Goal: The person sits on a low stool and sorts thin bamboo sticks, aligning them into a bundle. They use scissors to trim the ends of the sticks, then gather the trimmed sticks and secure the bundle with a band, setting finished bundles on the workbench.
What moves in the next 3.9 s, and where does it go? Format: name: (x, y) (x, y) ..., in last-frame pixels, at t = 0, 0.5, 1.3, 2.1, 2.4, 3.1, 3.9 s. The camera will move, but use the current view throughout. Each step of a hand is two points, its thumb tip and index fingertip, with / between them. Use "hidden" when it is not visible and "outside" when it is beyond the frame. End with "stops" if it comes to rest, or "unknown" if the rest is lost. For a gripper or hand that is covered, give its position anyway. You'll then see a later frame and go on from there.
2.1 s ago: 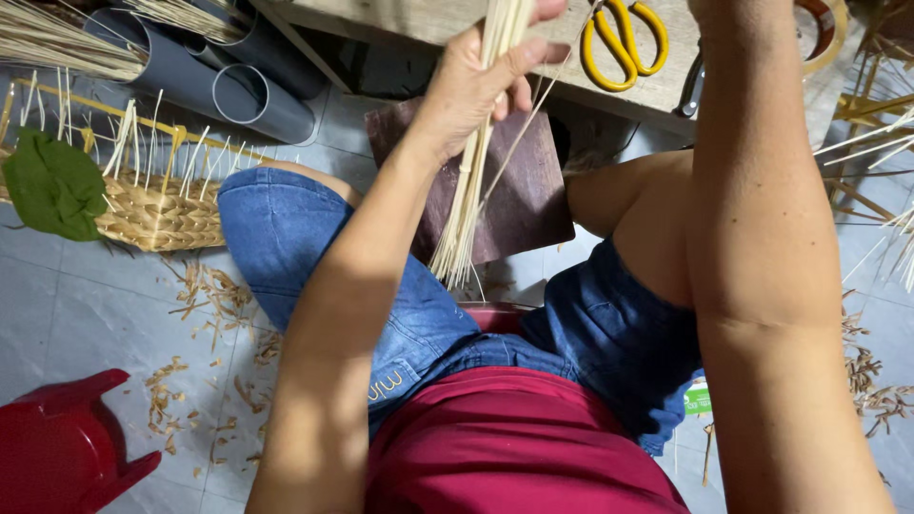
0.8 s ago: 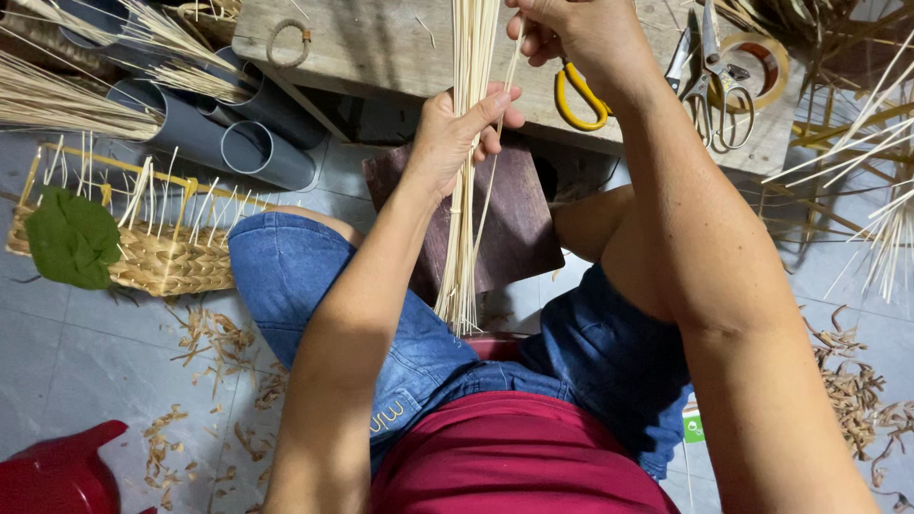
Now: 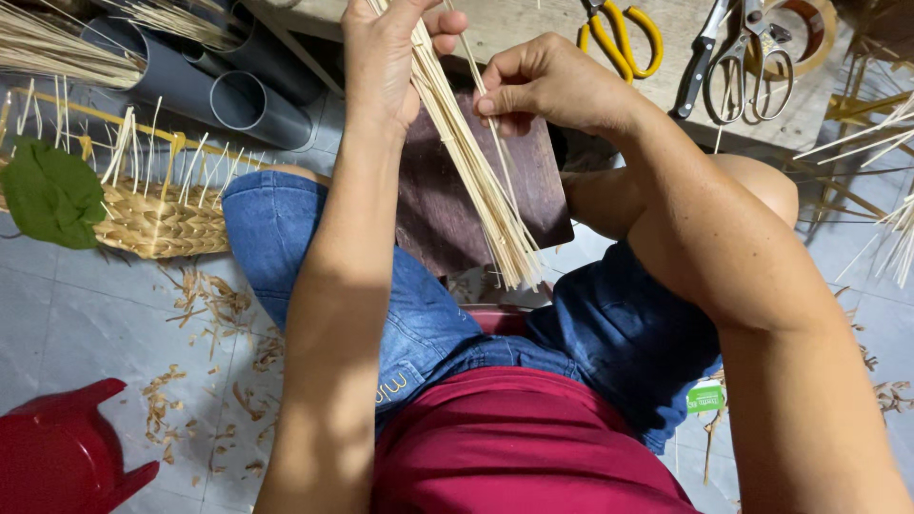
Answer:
bundle of thin bamboo sticks: (418, 50) (412, 29) (474, 39) (516, 62) (537, 72) (522, 84) (515, 93)
left hand: outside outside (503, 35)/(516, 10) (527, 86)/(528, 94) (544, 108)/(543, 99) (534, 105)/(539, 79) (527, 103)/(531, 91)

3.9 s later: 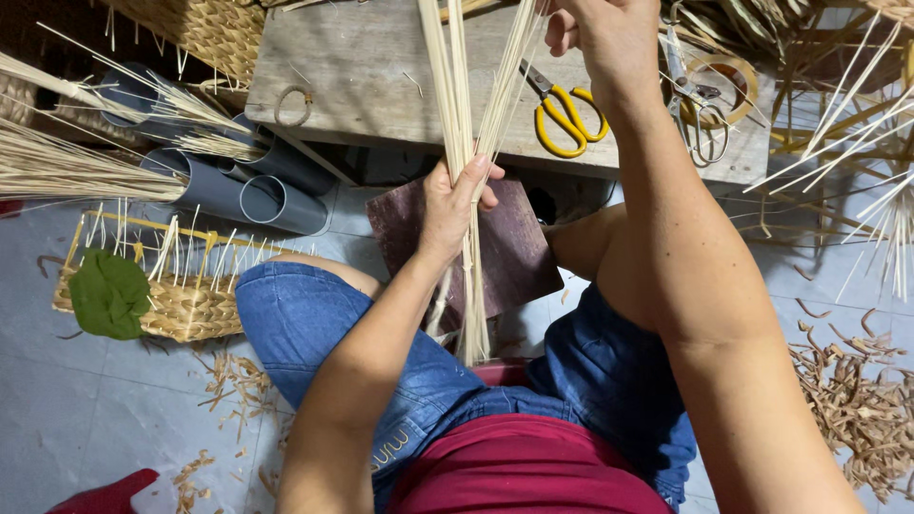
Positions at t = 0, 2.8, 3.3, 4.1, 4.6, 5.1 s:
bundle of thin bamboo sticks: (466, 150) (398, 162) (450, 154) (407, 133) (426, 129) (368, 141)
left hand: (479, 157)/(485, 147) (416, 136)/(425, 130) (470, 128)/(486, 133) (432, 100)/(440, 118) (446, 101)/(461, 114) (303, 72)/(325, 121)

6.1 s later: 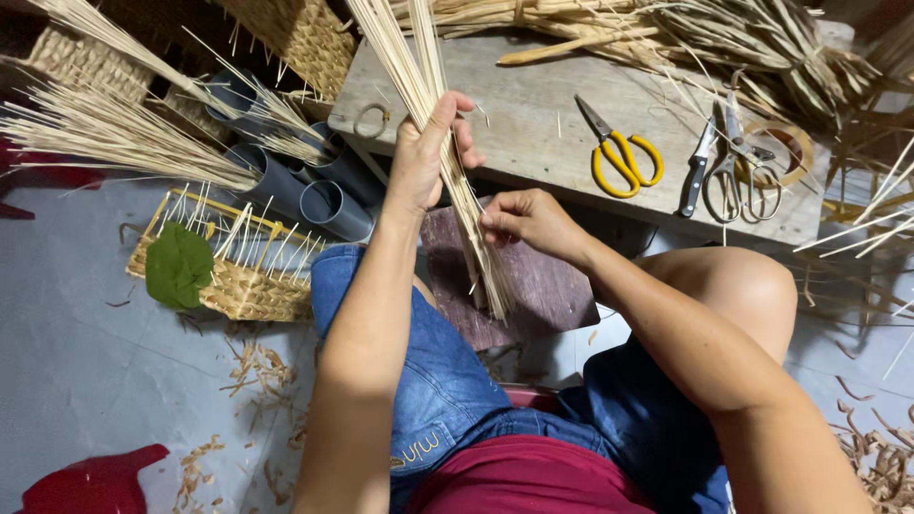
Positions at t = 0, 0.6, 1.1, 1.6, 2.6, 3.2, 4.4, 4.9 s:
bundle of thin bamboo sticks: (433, 126) (447, 128) (380, 143) (378, 148) (484, 140) (442, 74) (410, 154) (412, 178)
single thin bamboo stick: (460, 150) (467, 150) (464, 176) (475, 186) hidden hidden hidden hidden
left hand: (446, 99)/(467, 109) (463, 108)/(483, 116) (358, 92)/(379, 113) (335, 90)/(351, 104) (542, 195)/(546, 199) (382, 155)/(359, 51) (403, 141)/(452, 116) (365, 146)/(407, 137)
right hand: (485, 217)/(486, 231) (482, 241)/(494, 253) (532, 201)/(527, 210) (554, 222)/(551, 226) (441, 141)/(449, 84) (458, 112)/(478, 86) unknown

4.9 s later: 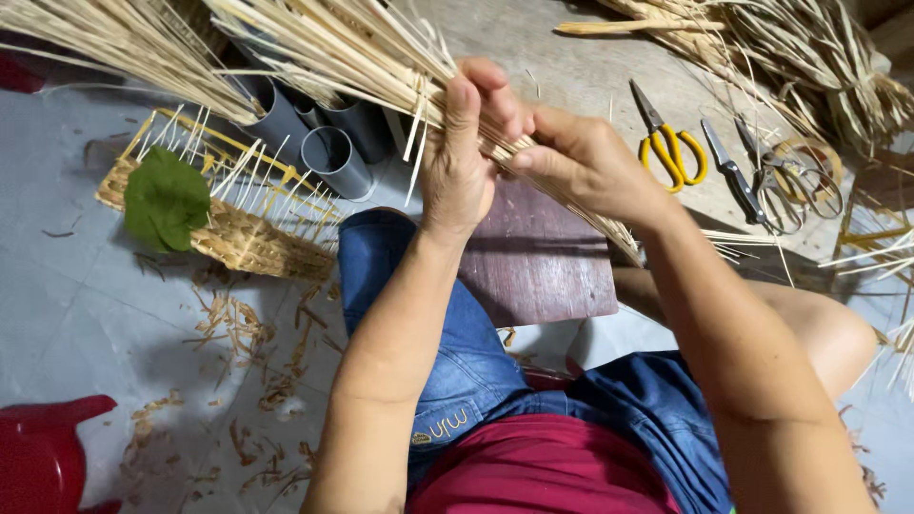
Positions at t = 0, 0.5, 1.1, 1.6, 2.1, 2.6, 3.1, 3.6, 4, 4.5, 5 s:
bundle of thin bamboo sticks: (493, 137) (493, 136) (459, 149) (391, 240) (414, 265) (434, 255) (401, 244) (406, 248) (411, 246) (417, 252) (422, 248)
yellow-handled scissors: (664, 140) (664, 140) (664, 140) (664, 140) (664, 140) (664, 140) (645, 145) (636, 154) (734, 211) (727, 198) (719, 196)
left hand: (459, 93)/(498, 91) (450, 100)/(450, 3) (366, 93)/(402, 85) (59, 229)/(91, 224) unknown
right hand: (511, 155)/(497, 133) (519, 158)/(505, 172) (490, 175)/(491, 174) (441, 243)/(442, 232) (411, 264)/(414, 265) (443, 251)/(447, 241) (636, 172)/(652, 153) (636, 183)/(652, 160) (694, 225)/(727, 170) (689, 214)/(723, 164) (688, 203)/(692, 179)

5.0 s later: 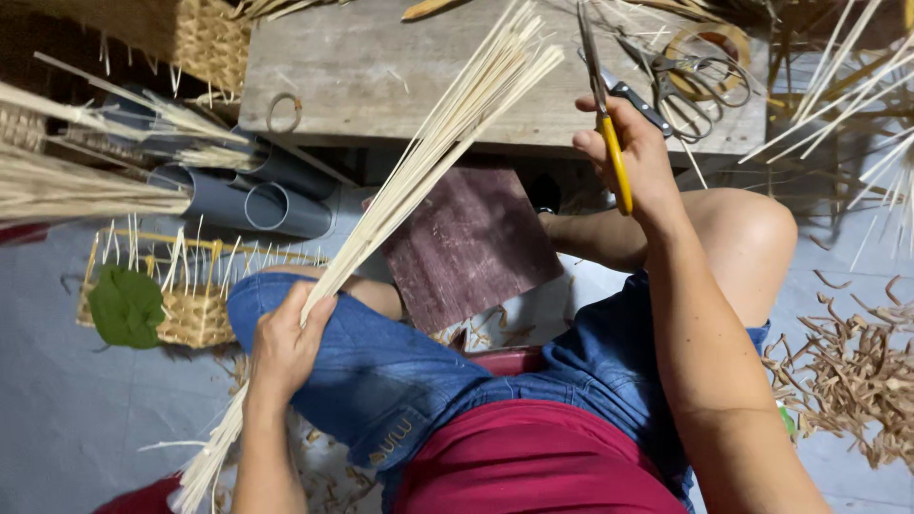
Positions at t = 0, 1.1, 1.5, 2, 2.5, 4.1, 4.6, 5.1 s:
bundle of thin bamboo sticks: (336, 278) (456, 251) (459, 248) (361, 194) (304, 164) hidden hidden hidden
yellow-handled scissors: (606, 121) (554, 90) stops
left hand: (329, 298)/(324, 292) (452, 283)/(459, 284) (434, 321)/(443, 336) (303, 150)/(346, 156) (202, 119)/(246, 151) unknown
right hand: (579, 139)/(583, 110) (451, 212)/(441, 208) (504, 156)/(477, 159) (420, 291)/(398, 252) (459, 303)/(425, 252) (462, 221)/(462, 230) (473, 233)/(472, 242) (468, 232)/(467, 238)

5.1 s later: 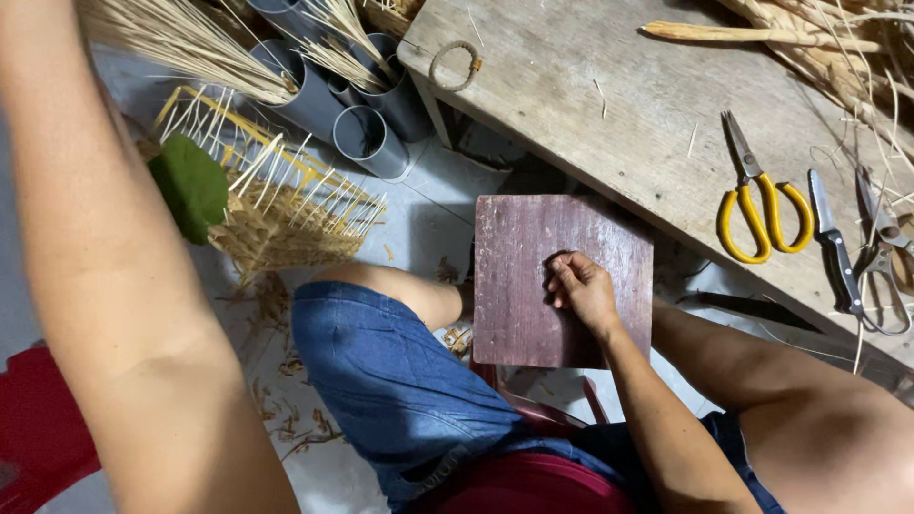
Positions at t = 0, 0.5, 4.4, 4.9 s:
left hand: outside outside (488, 105)/(497, 70) (664, 224)/(674, 216)
right hand: (555, 262)/(550, 268) (553, 261)/(548, 267) (598, 236)/(590, 235) (848, 146)/(865, 144)

